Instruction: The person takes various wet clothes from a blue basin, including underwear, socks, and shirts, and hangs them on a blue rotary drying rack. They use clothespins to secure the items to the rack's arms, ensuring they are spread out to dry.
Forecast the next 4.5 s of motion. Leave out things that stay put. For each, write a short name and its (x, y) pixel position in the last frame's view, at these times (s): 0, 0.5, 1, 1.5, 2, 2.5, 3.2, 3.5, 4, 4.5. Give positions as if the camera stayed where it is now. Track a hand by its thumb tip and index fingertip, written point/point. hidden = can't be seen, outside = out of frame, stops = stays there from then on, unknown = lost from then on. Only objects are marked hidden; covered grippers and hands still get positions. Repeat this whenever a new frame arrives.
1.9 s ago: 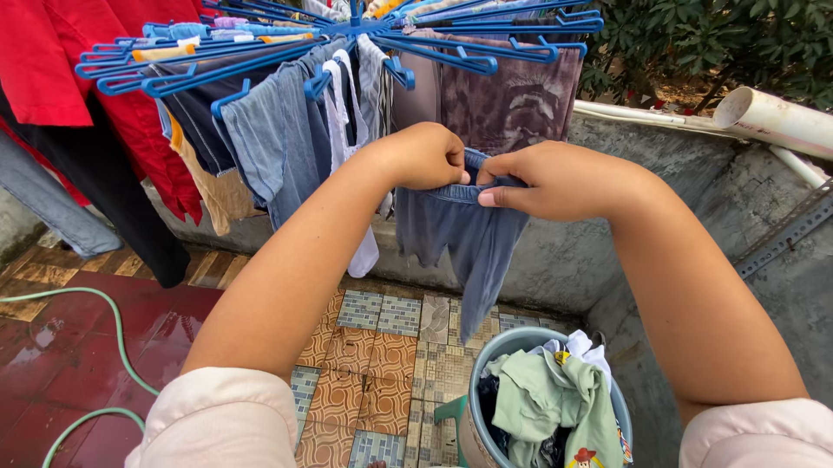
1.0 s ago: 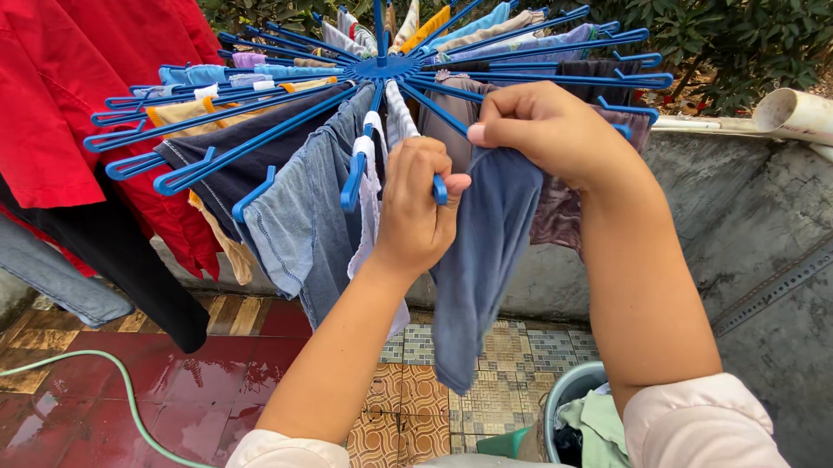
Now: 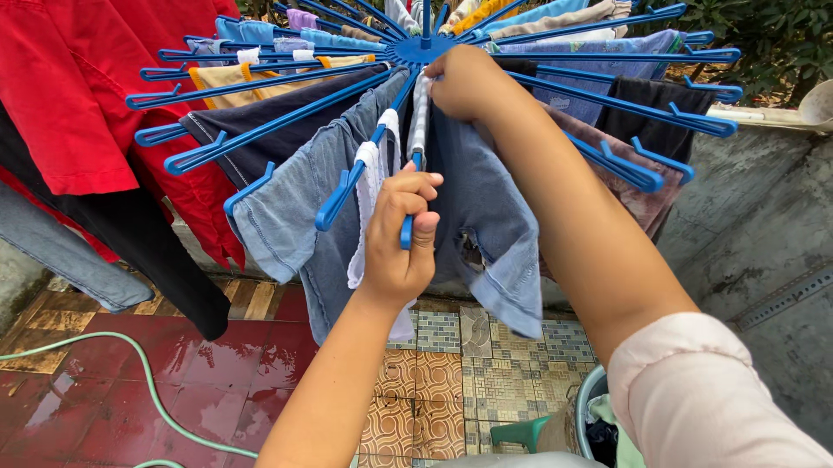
blue rotary drying rack: (423, 52) (461, 55) (518, 85) stops
slate blue shirt: (484, 214) (534, 273) stops
mint green garment: (614, 426) (614, 426) (614, 426) (614, 426) (662, 443) (689, 427) (687, 451) outside outside outside
teal and white patterned garment: (626, 449) (626, 449) (626, 449) (626, 449) (626, 449) (651, 433) outside outside outside outside
left hand: (436, 213)/(426, 212) (443, 155)/(424, 152) (462, 219)/(430, 214) (650, 420)/(647, 402) (646, 436)/(643, 420) outside/(617, 435) (717, 417)/(729, 411) (776, 416)/(790, 405) outside/(814, 378) (815, 453)/(808, 445)
right hand: (434, 86)/(431, 73) (561, 246)/(554, 171) (566, 269)/(563, 183) (677, 436)/(671, 385) outside/(678, 435) (727, 441)/(733, 432) (715, 460)/(725, 445) outside/(742, 440) (825, 461)/(808, 447) outside

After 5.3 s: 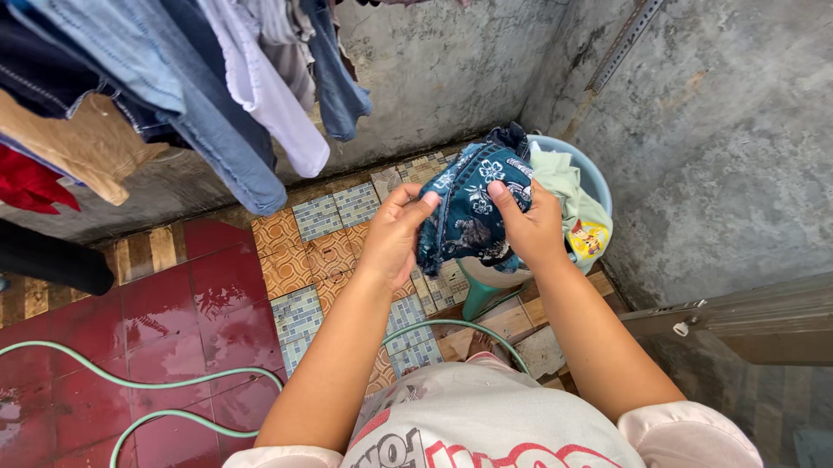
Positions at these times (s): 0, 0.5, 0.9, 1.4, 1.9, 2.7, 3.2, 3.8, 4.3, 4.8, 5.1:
teal and white patterned garment: (471, 208) (430, 264) (442, 248) (409, 204) (367, 214) (356, 160) (434, 63) (374, 40) (308, 35) (225, 8) (188, 41)
left hand: (429, 196)/(430, 195) (443, 233)/(442, 229) (457, 338)/(461, 328) (399, 160)/(419, 130) (358, 199)/(365, 185) (203, 144)/(205, 142) outside (156, 0)/outside outside outside outside
right hand: (493, 191)/(488, 182) (437, 240)/(424, 239) (433, 192)/(409, 191) (446, 158)/(424, 148) (420, 144)/(412, 134) (497, 36)/(469, 38) outside outside outside outside outside

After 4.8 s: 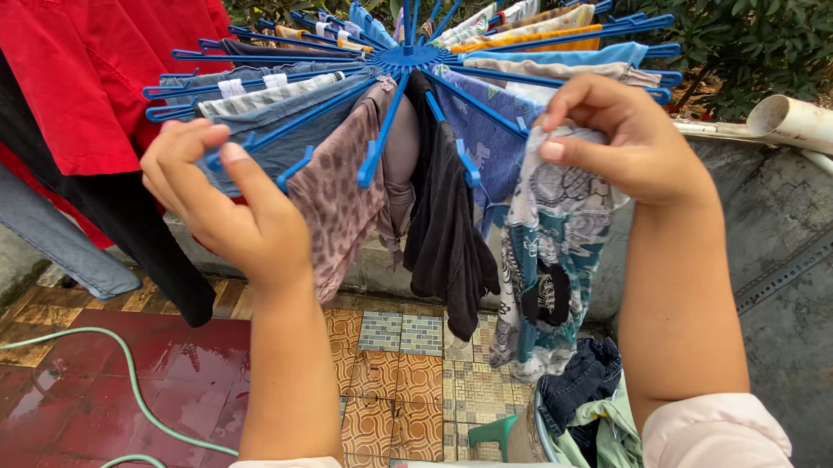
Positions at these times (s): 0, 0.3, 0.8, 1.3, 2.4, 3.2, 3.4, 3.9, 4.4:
blue rotary drying rack: (409, 58) (400, 57) (394, 51) (409, 55) (404, 52) (406, 49) (409, 48) (403, 49) (400, 73)
teal and white patterned garment: (553, 254) (488, 234) (417, 236) (454, 241) (463, 188) (469, 188) (476, 191) (466, 198) (423, 284)
left hand: (260, 146)/(251, 136) (432, 157)/(422, 130) (399, 183)/(398, 175) (432, 196)/(419, 203) (437, 215)/(427, 217) (453, 211)/(442, 218) (450, 215)/(442, 220) (440, 221)/(431, 223) (448, 226)/(437, 219)
right hand: (550, 150)/(556, 130) (448, 98)/(454, 84) (415, 97)/(426, 77) (438, 185)/(444, 183) (437, 91)/(446, 75) (481, 230)/(488, 175) (453, 135)/(472, 98) (439, 108)/(441, 88) (497, 163)/(497, 126)

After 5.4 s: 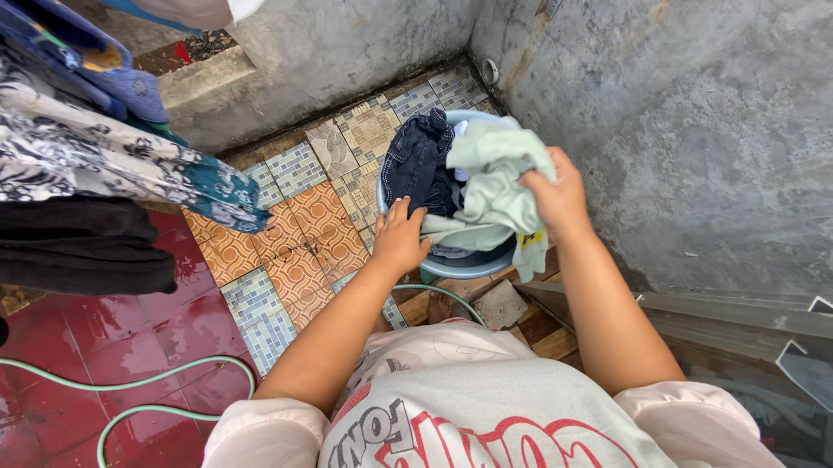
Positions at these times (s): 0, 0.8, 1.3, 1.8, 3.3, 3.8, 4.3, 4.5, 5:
mint green garment: (497, 185) (682, 115) (618, 135) (602, 159) (460, 150) stops
lavender tank top: hidden (463, 231) (459, 242) (455, 252) (450, 121) (407, 68) (99, 131) (103, 194) outside
pale blue shirt with red trim: hidden hidden hidden hidden (453, 206) (460, 189) stops
dark denim shorts: (419, 162) (426, 162) (431, 178) (431, 178) hidden hidden hidden hidden hidden
left hand: (428, 241)/(423, 208) (465, 191)/(465, 177) (465, 250)/(454, 234) (471, 233)/(463, 229) (480, 67)/(482, 65) (240, 31)/outside unknown
right hand: (524, 180)/(526, 158) (742, 132)/(730, 103) (665, 143)/(665, 107) (648, 165)/(648, 132) (520, 168)/(534, 113) outside outside outside unknown

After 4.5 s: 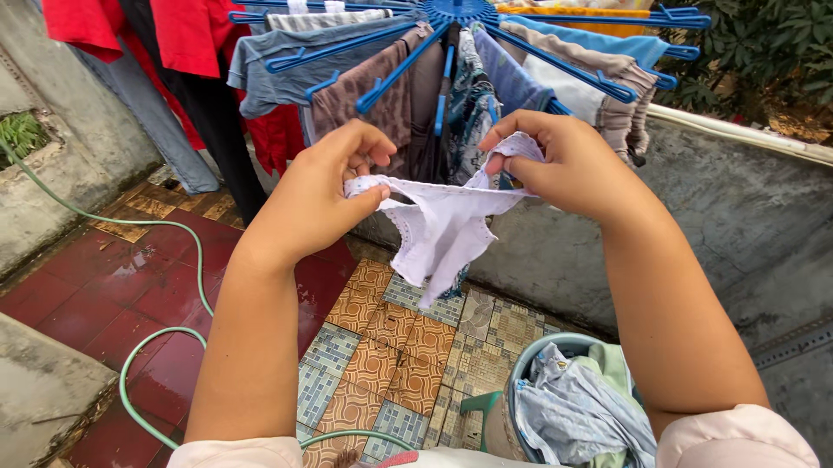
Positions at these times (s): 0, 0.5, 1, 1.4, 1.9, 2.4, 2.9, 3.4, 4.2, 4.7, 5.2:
lavender tank top: (440, 227) (335, 184) (225, 142) (273, 98) (322, 109) (378, 108) (346, 145) (319, 158) stops
pale blue shirt with red trim: (573, 413) (573, 413) (573, 413) (573, 413) (573, 413) (573, 413) (573, 413) (573, 413) (573, 413) (572, 455) (587, 438)
left hand: (391, 192)/(389, 157) (198, 120)/(192, 98) (98, 60)/(108, 47) (151, 20)/(148, 20) (280, 7)/outside (349, 39)/(341, 32) (294, 61)/(284, 56) (259, 22)/outside (663, 357)/(662, 336) (579, 462)/(600, 414) (646, 400)/(626, 381)
right hand: (512, 164)/(490, 141) (307, 17)/outside (184, 30)/(181, 17) outside (313, 27)/(313, 26) (350, 34)/(342, 21) (340, 50)/(339, 44) (320, 81)/(313, 25) (706, 400)/(719, 370) outside (721, 466)/(743, 459)

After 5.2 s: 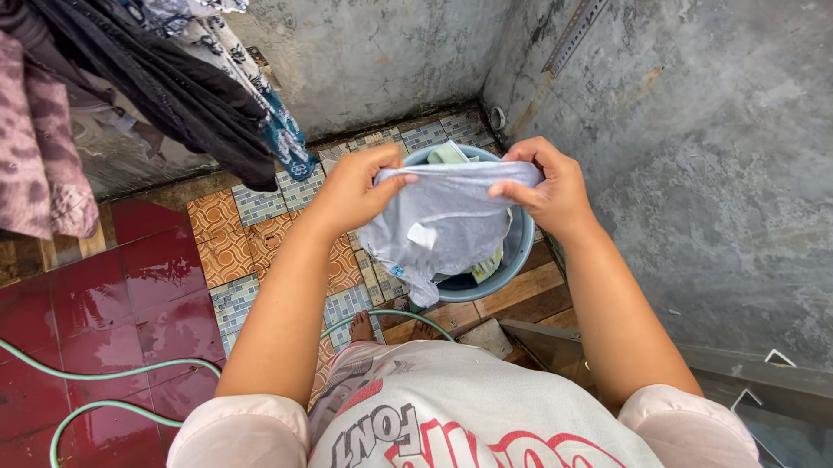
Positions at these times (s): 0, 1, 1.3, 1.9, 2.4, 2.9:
pale blue shirt with red trim: (440, 221) (278, 142) (179, 239) (152, 250) (319, 241) (464, 210)
left hand: (414, 182)/(394, 178) (84, 162)/(88, 138) outside outside (168, 299)/(106, 260) (420, 208)/(425, 186)
right hand: (494, 186)/(507, 167) (240, 192)/(223, 150) (210, 239)/(214, 232) (77, 299)/(68, 286) (226, 257)/(220, 244) (499, 269)/(487, 218)

